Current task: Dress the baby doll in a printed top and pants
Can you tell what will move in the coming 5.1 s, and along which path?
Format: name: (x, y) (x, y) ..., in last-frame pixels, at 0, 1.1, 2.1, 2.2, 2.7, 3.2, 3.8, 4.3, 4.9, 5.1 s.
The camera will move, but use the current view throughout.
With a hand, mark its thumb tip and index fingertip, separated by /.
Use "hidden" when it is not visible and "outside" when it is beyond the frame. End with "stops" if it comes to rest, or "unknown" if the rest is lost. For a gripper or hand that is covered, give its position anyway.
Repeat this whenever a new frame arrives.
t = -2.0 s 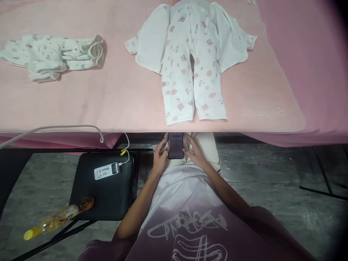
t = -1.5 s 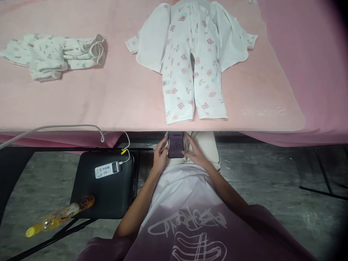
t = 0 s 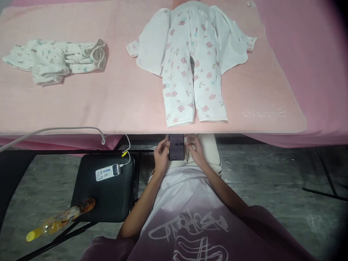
left hand: (170, 142)/(169, 138) (171, 139)/(170, 137) (172, 130)/(171, 132) (172, 130)/(171, 133) (170, 132)/(170, 137) (170, 133)/(170, 136) (169, 133)/(170, 136) (167, 137)/(168, 135) (168, 150)/(168, 143) (167, 148)/(168, 143)
right hand: (187, 142)/(186, 136) (185, 144)/(185, 142) (185, 147)/(184, 151) (184, 148)/(184, 152) (183, 153)/(184, 155) (183, 153)/(184, 155) (183, 152)/(184, 155) (183, 154)/(184, 154) (182, 158)/(184, 155) (184, 155)/(184, 154)

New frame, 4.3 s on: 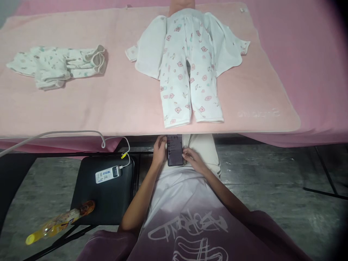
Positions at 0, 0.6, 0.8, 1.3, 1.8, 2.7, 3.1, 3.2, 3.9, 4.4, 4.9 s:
black smartphone: (175, 150) (175, 149) (175, 150) (157, 152) (152, 156) (170, 150) stops
left hand: (166, 138)/(167, 136) (167, 151)/(167, 144) (166, 149)/(167, 144) (150, 153)/(156, 151) (147, 157)/(150, 152) (176, 166)/(168, 146) (177, 165)/(169, 145) stops
right hand: (182, 155)/(183, 155) (181, 159)/(182, 155) (182, 155)/(182, 155) (166, 159)/(167, 158) (179, 155)/(177, 158) (169, 149)/(170, 141) (169, 146)/(171, 141) (169, 144)/(171, 138) (166, 141)/(170, 136) (167, 141)/(170, 136) (174, 138)/(172, 136)

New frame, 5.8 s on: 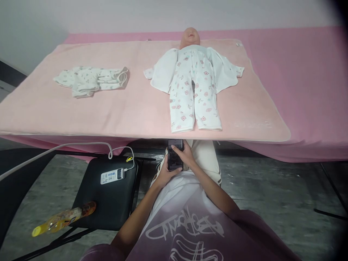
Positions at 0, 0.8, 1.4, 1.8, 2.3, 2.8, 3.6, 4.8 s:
left hand: (181, 168)/(174, 151) (178, 163)/(173, 149) (177, 163)/(172, 150) (178, 164)/(173, 150) (173, 160)/(173, 150) (177, 164)/(174, 151) (177, 163)/(174, 151) (178, 165)/(173, 150)
right hand: (172, 145)/(175, 141) (180, 141)/(176, 140) (170, 142)/(173, 139) (178, 142)/(177, 140) (176, 154)/(179, 143) (180, 148)/(179, 145) (179, 140)/(179, 142) (174, 147)/(178, 139)

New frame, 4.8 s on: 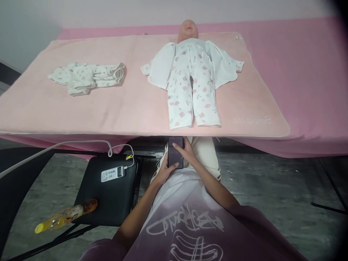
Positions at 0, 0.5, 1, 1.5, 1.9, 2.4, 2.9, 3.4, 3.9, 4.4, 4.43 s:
left hand: (178, 162)/(172, 148) (180, 164)/(175, 149) (177, 161)/(173, 148) (177, 160)/(173, 148) (179, 166)/(173, 148) (178, 168)/(174, 148) (182, 168)/(176, 149) (181, 168)/(176, 150) (172, 157)/(174, 147) stops
right hand: (173, 144)/(177, 137) (178, 140)/(177, 138) (180, 143)/(178, 141) (182, 148)/(179, 145) (183, 149)/(180, 145) (181, 151)/(180, 144) (181, 149)/(181, 145) (180, 152)/(181, 146) (175, 152)/(180, 146) (177, 144)/(179, 143) (176, 143)/(178, 142)

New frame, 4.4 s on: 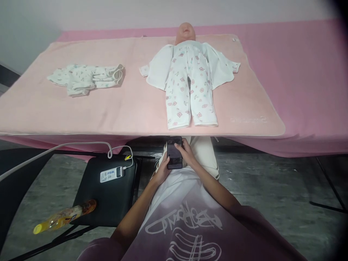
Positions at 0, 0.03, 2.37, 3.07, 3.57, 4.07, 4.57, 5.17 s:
white baby pants with pink print: (190, 81) (190, 81) (190, 81) (190, 81) (187, 86) (187, 95) (190, 102) (192, 113)
right hand: (175, 143)/(177, 143) (175, 143)/(177, 142) (188, 157)/(188, 161) (226, 71)/(228, 72) (192, 60)/(199, 59) (196, 84)/(204, 78) (200, 107)/(202, 87) (202, 120)/(208, 111)

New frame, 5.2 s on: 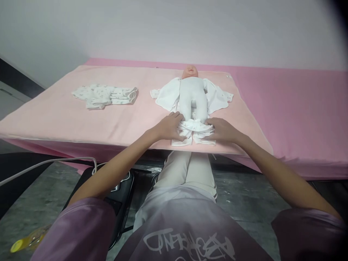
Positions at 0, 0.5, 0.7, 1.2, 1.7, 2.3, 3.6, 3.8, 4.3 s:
white baby pants with pink print: (194, 131) (195, 150) (203, 132) (217, 95) (240, 70) (206, 44) (130, 87) (98, 92) (80, 126)
left hand: (185, 139)/(183, 125) (182, 149)/(177, 144) (191, 130)/(180, 116) (213, 26)/(207, 17) outside outside (122, 30)/(134, 58) (67, 11)/(105, 51) (57, 89)/(59, 110)
right hand: (202, 138)/(208, 131) (202, 152)/(211, 147) (222, 135)/(224, 118) (269, 34)/(274, 32) outside (187, 129)/(189, 107) (206, 102)/(198, 104) (199, 112)/(197, 115) (200, 117)/(201, 125)

